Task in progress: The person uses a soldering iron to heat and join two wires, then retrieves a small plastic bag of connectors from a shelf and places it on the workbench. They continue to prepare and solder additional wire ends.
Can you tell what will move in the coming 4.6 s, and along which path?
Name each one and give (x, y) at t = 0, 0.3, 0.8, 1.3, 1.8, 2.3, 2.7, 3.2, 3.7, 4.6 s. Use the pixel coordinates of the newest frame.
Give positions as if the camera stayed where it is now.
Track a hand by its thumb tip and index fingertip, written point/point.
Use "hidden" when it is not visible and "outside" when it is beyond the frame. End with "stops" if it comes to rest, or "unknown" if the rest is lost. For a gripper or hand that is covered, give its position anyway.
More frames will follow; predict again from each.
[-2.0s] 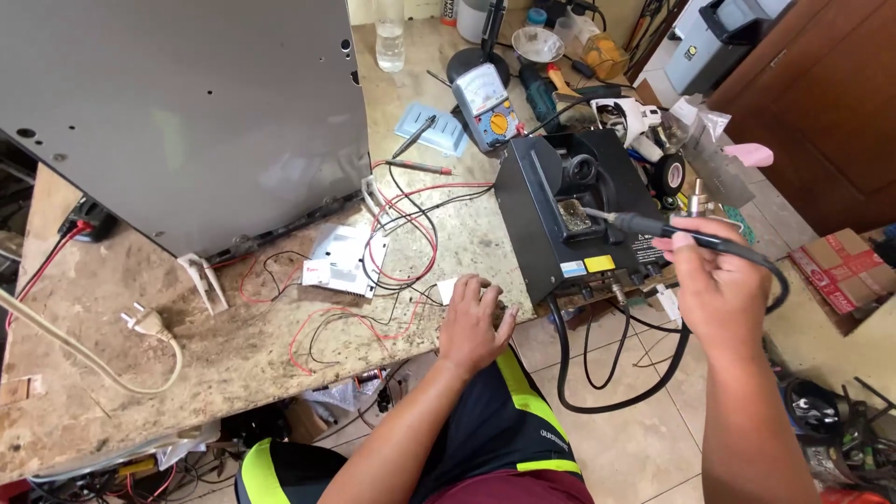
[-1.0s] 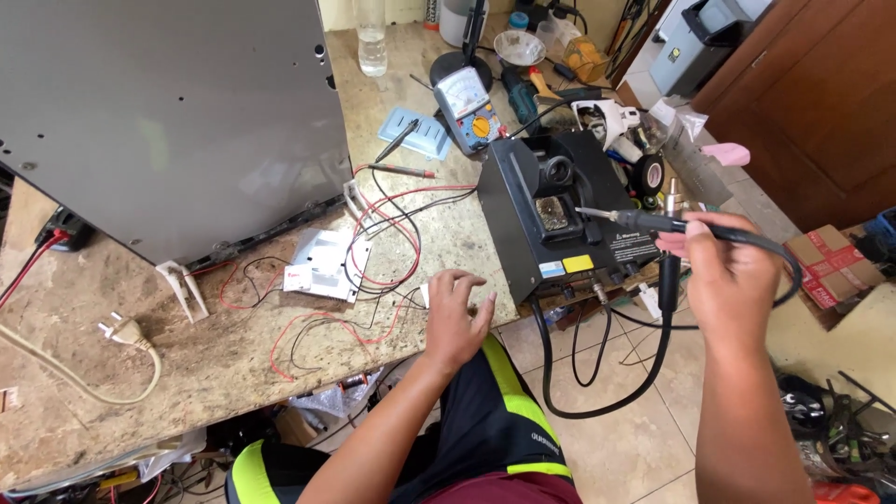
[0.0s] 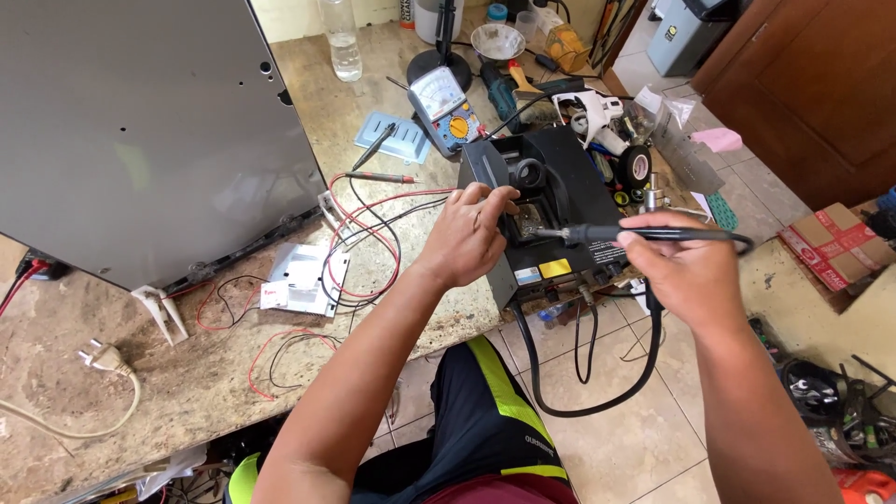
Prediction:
black soldering iron: (616, 232) (617, 214) (548, 263) (480, 313) (412, 361) (381, 396) (339, 429) (334, 419) (336, 372) (343, 297)
thin solder wire: hidden hidden hidden (327, 416) (318, 449) (313, 457) (301, 476) (290, 465) (233, 437) (287, 405)
left hand: (496, 235)/(515, 195) (504, 237)/(517, 224) (446, 417)/(453, 407) (305, 426)/(320, 413) (315, 461)/(311, 448) (323, 463)/(299, 467) (319, 483)/(268, 474) (297, 495)/(278, 454) (236, 428)/(243, 425) (288, 407)/(288, 400)
right hand: (623, 239)/(621, 224) (637, 209)/(638, 207) unknown

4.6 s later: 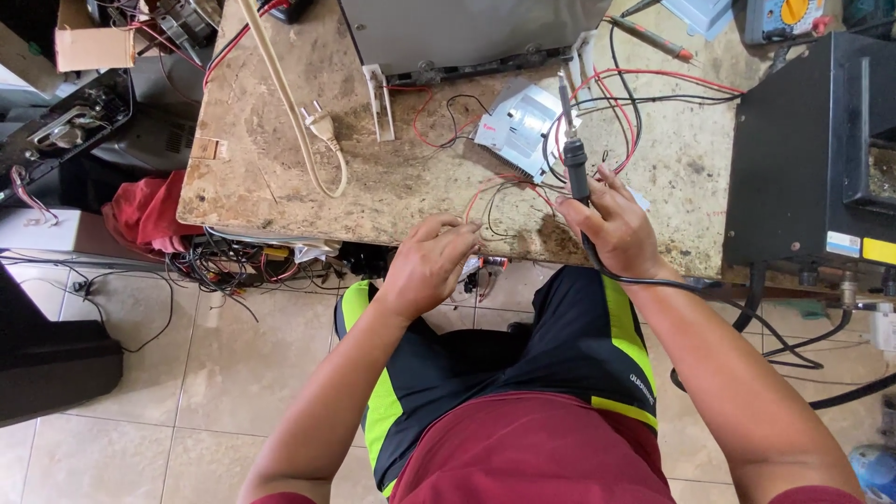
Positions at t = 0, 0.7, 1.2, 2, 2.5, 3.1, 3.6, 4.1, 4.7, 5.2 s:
black soldering iron: (575, 165) (577, 244) (575, 257) (638, 266) (615, 240) (603, 250) (583, 260) (577, 256) stops
left hand: (474, 251)/(476, 244) (488, 253)/(483, 248) (486, 259)/(485, 253) (485, 258)/(487, 246) (491, 256)/(486, 256) (482, 255)/(474, 253) (472, 256)/(468, 260) stops
right hand: (564, 207)/(555, 203) (553, 273)/(549, 273) (546, 285)/(547, 283) (643, 279)/(637, 255) (627, 238)/(612, 231) (604, 250)/(594, 240) (579, 258)/(573, 251) (574, 256)/(568, 249) stops

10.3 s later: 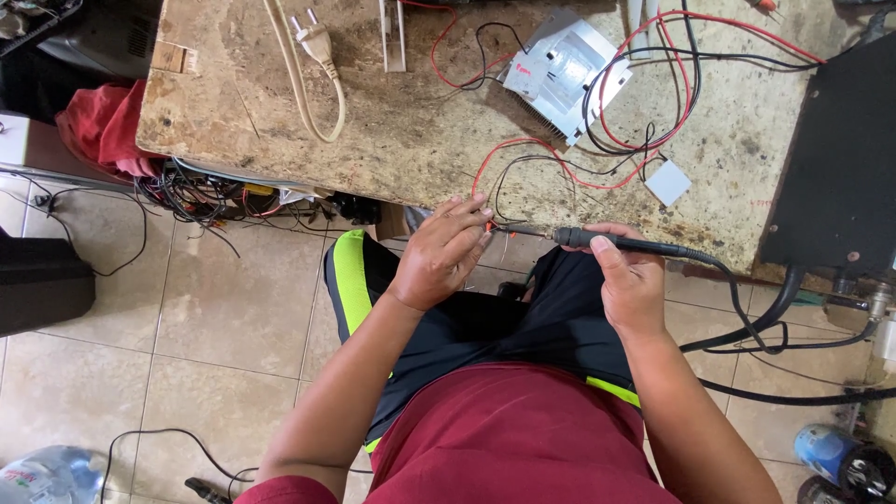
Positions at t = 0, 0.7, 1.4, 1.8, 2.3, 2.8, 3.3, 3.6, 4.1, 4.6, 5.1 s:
black soldering iron: (599, 239) (599, 240) (776, 265) outside outside outside outside (783, 341) (688, 295) (654, 251) (638, 242)
thin solder wire: (491, 230) (491, 229) (497, 245) (502, 238) (498, 237) (495, 232) (508, 248) (514, 244) (507, 235) (514, 234) (516, 234)
left hand: (492, 235)/(486, 238) (491, 236)/(485, 239) (498, 244)/(492, 240) (497, 242)/(491, 243) (490, 240)/(483, 242) (489, 237)/(482, 239) (514, 251)/(506, 249) (522, 255)/(511, 252) (506, 252)/(499, 242) (516, 252)/(508, 240) (520, 247)/(512, 238)
right hand: (589, 239)/(582, 230) (588, 240)/(580, 232) (754, 248)/(767, 234) outside (835, 305)/(886, 335) (839, 302)/(881, 331) (845, 408)/(886, 399) (753, 351)/(807, 332) (678, 299)/(685, 274) (652, 252)/(640, 238) (630, 241)/(620, 234)

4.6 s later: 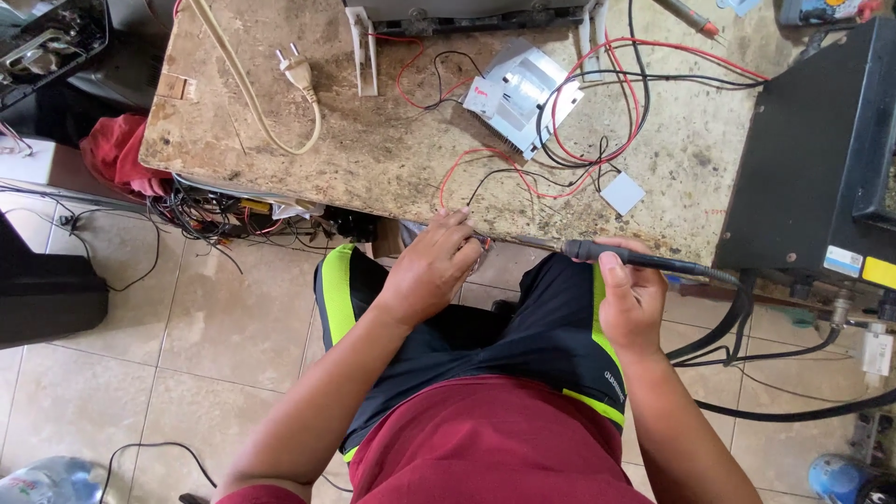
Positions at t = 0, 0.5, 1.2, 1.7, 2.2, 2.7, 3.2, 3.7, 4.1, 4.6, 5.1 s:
black soldering iron: (609, 253) (594, 245) (583, 244) stops
right hand: (606, 255)/(597, 242) (586, 245)/(578, 239) (574, 242)/(564, 239) stops

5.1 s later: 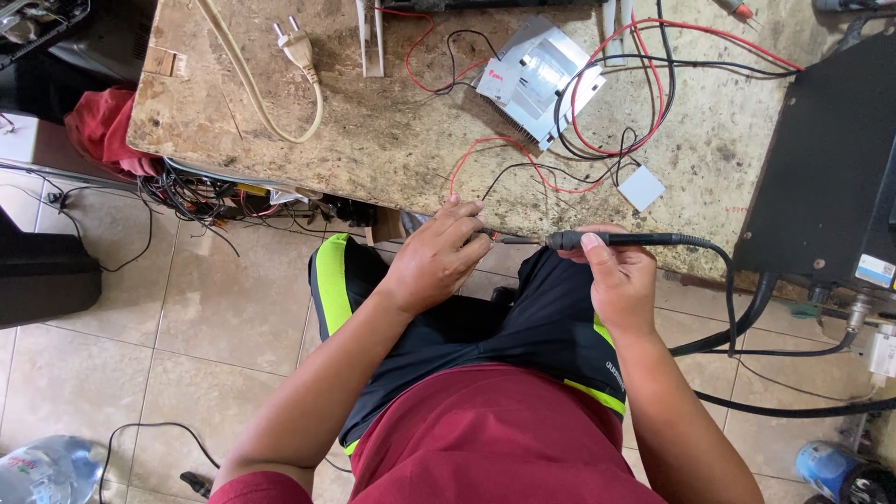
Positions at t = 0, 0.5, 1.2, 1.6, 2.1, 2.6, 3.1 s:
black soldering iron: (592, 239) (592, 240) (592, 238) (593, 239) (612, 252) (778, 252) outside
left hand: (489, 247)/(484, 242) (490, 247)/(485, 242) (489, 247)/(484, 241) (488, 247)/(482, 241) (486, 250)/(478, 244) (493, 256)/(484, 253) (480, 304)/(474, 300)
right hand: (585, 239)/(575, 235) (584, 238)/(573, 233) (583, 238)/(572, 234) (584, 236)/(573, 234) (608, 252)/(601, 243) (763, 254)/(776, 236) outside

